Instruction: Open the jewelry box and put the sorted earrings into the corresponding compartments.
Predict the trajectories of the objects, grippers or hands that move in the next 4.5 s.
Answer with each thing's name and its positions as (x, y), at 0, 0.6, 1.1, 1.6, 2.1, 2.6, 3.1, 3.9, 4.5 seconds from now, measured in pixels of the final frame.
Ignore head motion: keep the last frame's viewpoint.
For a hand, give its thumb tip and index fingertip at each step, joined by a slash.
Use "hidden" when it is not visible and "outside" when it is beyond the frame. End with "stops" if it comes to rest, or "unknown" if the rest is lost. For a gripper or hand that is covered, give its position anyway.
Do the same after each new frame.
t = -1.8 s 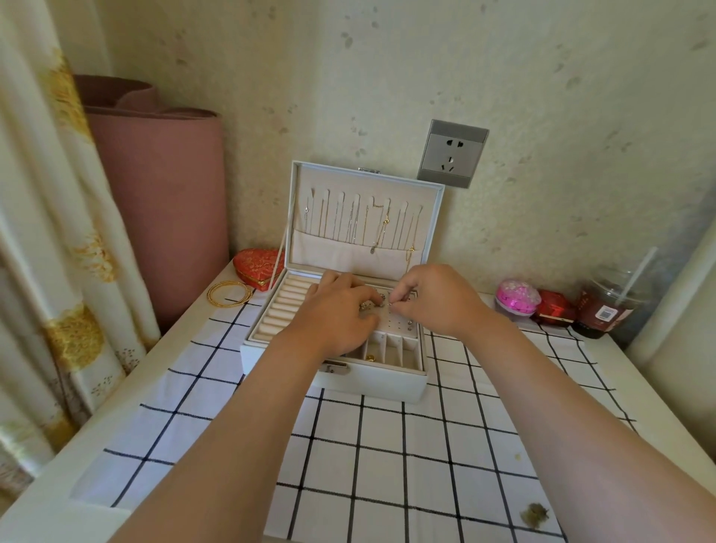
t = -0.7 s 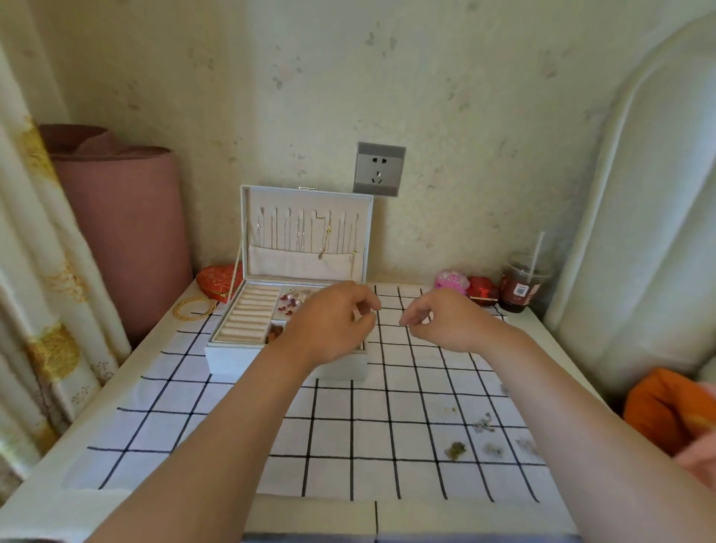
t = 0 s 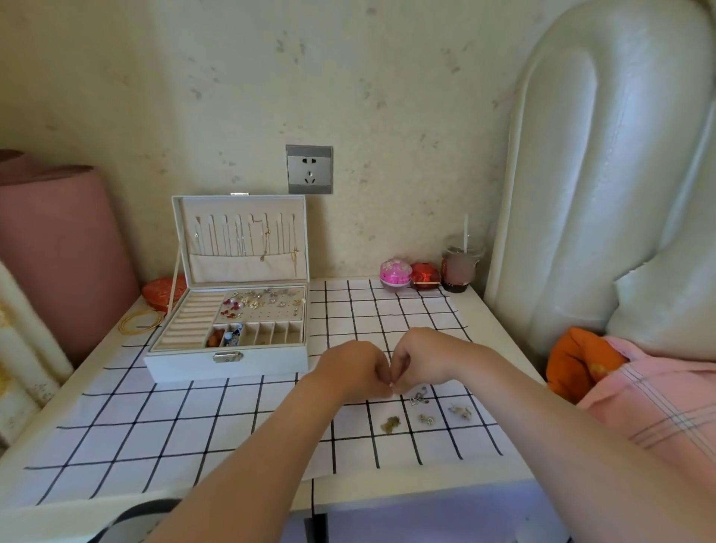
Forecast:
tiny gold stud earrings: (392, 384) (364, 344) (317, 308) (275, 271) (269, 268) (263, 265) (257, 261) (286, 308) hidden
left hand: (392, 387)/(389, 383) (361, 344)/(360, 343) (311, 307)/(313, 311) (267, 268)/(274, 273) (250, 273)/(251, 274) (245, 275)/(250, 275) (247, 257)/(254, 258) (265, 317)/(278, 302) (274, 319)/(281, 305)
right hand: (395, 393)/(391, 385) (366, 346)/(363, 341) (310, 314)/(304, 291) (273, 273)/(272, 266) (288, 300)/(288, 308) (288, 303)/(295, 313) (253, 269)/(252, 255) (286, 306)/(284, 315) (290, 308)/(279, 311)

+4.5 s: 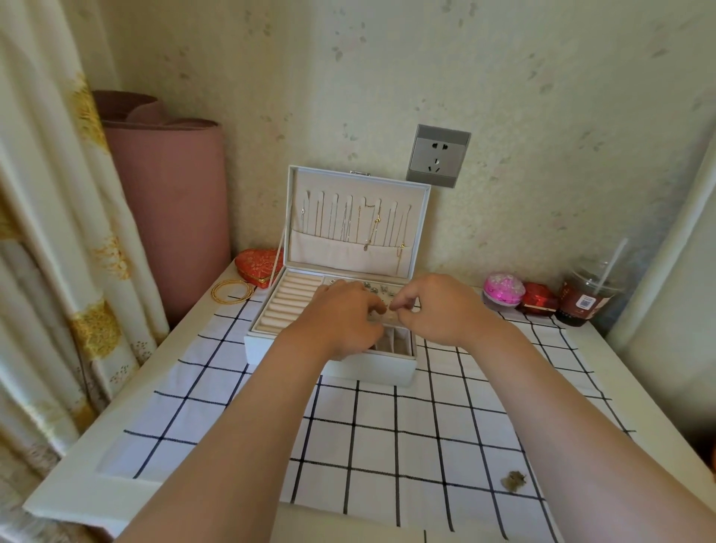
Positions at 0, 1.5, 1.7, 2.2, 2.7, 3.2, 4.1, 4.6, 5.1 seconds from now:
tiny pale stud earrings: hidden (533, 360) (534, 361) (503, 330) (424, 290) (384, 302) (381, 267) (380, 300) hidden
left hand: (383, 322)/(387, 306) (537, 362)/(537, 352) (538, 363)/(535, 362) (508, 336)/(498, 342) (399, 283)/(398, 279) (364, 264)/(370, 254) (377, 260)/(377, 270) (367, 296)/(379, 295) (365, 308)/(377, 310)
right hand: (401, 312)/(387, 312) (546, 360)/(530, 357) (538, 363)/(527, 359) (514, 340)/(490, 335) (431, 292)/(429, 289) (390, 301)/(386, 298) (388, 276)/(387, 264) (386, 302)/(381, 302) (384, 312)/(380, 315)

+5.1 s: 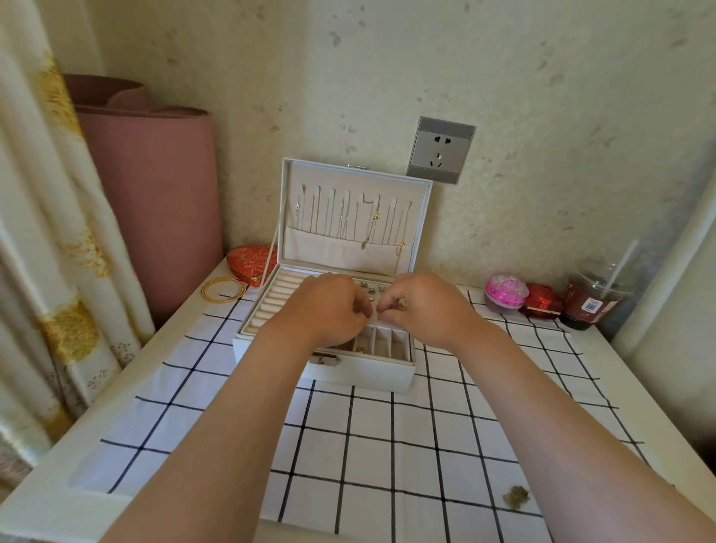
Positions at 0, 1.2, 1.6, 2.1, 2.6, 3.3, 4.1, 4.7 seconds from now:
dark gold earrings: (516, 497) (516, 497) (523, 492) (486, 397) (411, 296) (340, 237) (343, 286) (331, 293)
left hand: (362, 311)/(374, 312) (530, 492)/(517, 473) (530, 508)/(514, 495) (499, 405)/(493, 396) (403, 297)/(412, 296) (341, 242)/(337, 245) (340, 298)/(348, 297) (323, 274)/(312, 272)
right hand: (381, 314)/(377, 318) (535, 493)/(533, 479) (535, 505)/(538, 498) (500, 408)/(500, 408) (420, 299)/(414, 307) (341, 235)/(342, 236) (347, 285)/(344, 291) (334, 296)/(337, 302)

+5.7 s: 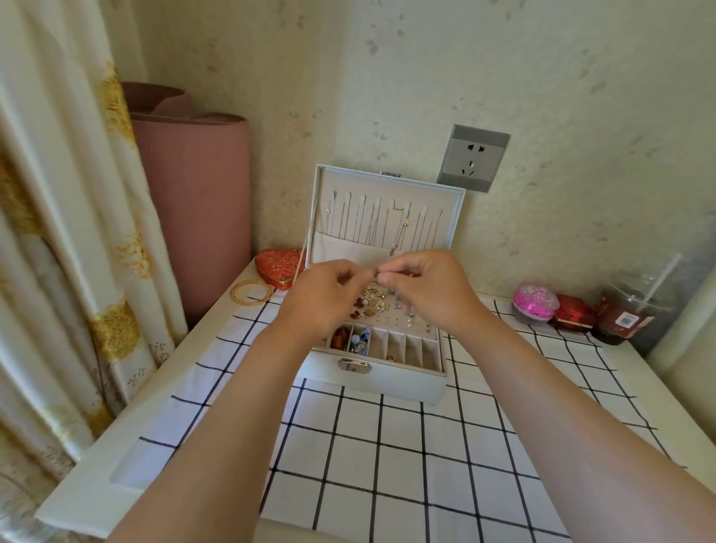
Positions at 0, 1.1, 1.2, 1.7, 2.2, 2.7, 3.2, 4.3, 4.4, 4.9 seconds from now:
dark gold earrings: (375, 274) (374, 316) stops
dark silver ornate earrings: hidden hidden hidden (631, 453) (626, 446) (590, 416) (550, 367) (405, 310) (407, 311) (412, 326)
left hand: (370, 271)/(372, 283) (360, 314)/(374, 307) (368, 309)/(377, 302) (540, 386)/(540, 389) (629, 457)/(614, 435) (592, 433)/(578, 410) (540, 364)/(537, 359) (390, 315)/(398, 301) (384, 322)/(394, 304) (403, 326)/(410, 306)
right hand: (382, 278)/(377, 272) (396, 310)/(378, 316) (404, 306)/(386, 309) (567, 394)/(544, 392) (616, 454)/(599, 438) (572, 423)/(574, 428) (537, 353)/(528, 371) (408, 309)/(407, 305) (417, 309)/(415, 308) (419, 329)/(408, 324)

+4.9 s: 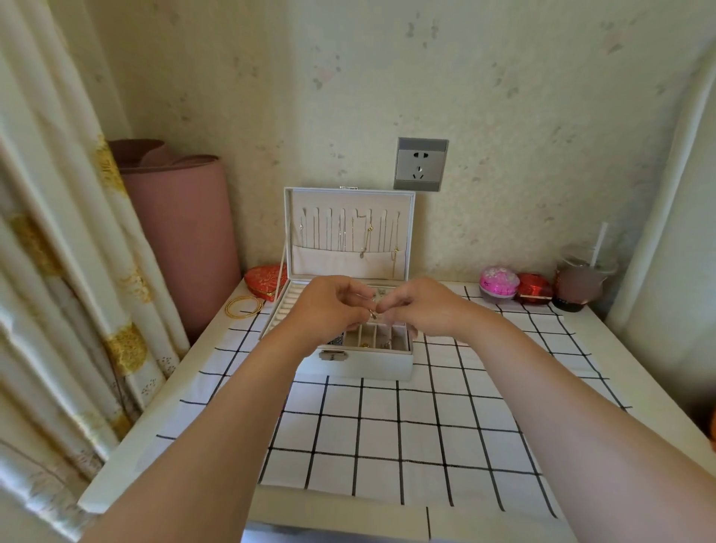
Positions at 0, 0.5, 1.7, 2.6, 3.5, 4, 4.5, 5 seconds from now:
dark silver ornate earrings: (374, 313) hidden (381, 337) stops
pale gold cluster earrings: hidden hidden hidden (598, 457) (563, 359) (417, 309) (393, 308) (397, 329)
left hand: (367, 315)/(372, 297) (400, 339)/(384, 340) (375, 339)/(382, 327) (579, 438)/(575, 422) (561, 416)/(556, 409) (409, 308)/(410, 307) (391, 307)/(384, 305) (386, 319)/(389, 321)
right hand: (384, 317)/(375, 313) (396, 306)/(389, 304) (403, 327)/(377, 337) (602, 470)/(585, 440) (572, 377)/(549, 360) (433, 326)/(418, 314) (393, 319)/(387, 305) (399, 330)/(395, 326)

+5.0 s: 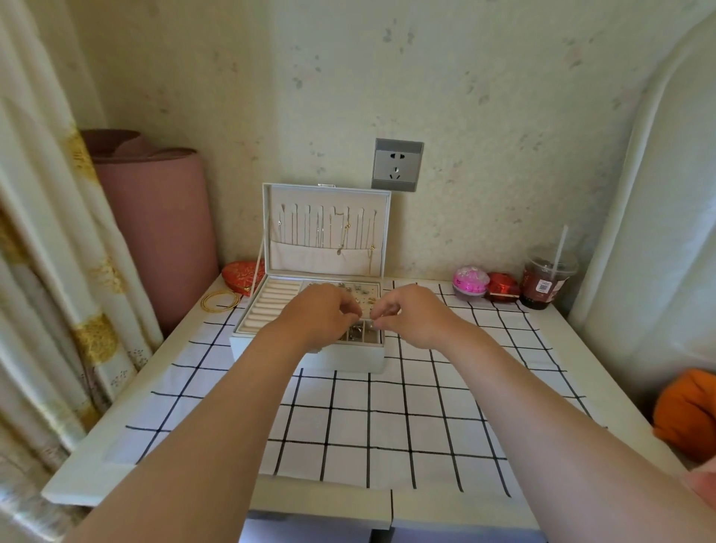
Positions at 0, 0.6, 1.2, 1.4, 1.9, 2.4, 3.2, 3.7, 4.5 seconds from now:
silver dangling earrings: (501, 421) (501, 421) (506, 417) (499, 420) (476, 411) (448, 370) (318, 311) (324, 297) hidden
left hand: (359, 313)/(362, 315) (399, 327)/(397, 319) (507, 426)/(504, 418) (499, 419)/(493, 411) (468, 407)/(465, 406) (436, 353)/(448, 365) (304, 300)/(310, 298) (323, 292)/(316, 289) (382, 337)/(376, 326)
right hand: (372, 324)/(368, 320) (407, 332)/(399, 331) (514, 430)/(515, 420) (510, 428)/(505, 422) (487, 429)/(477, 410) (456, 393)/(453, 384) (328, 319)/(323, 317) (324, 305)/(320, 295) (390, 349)/(381, 348)

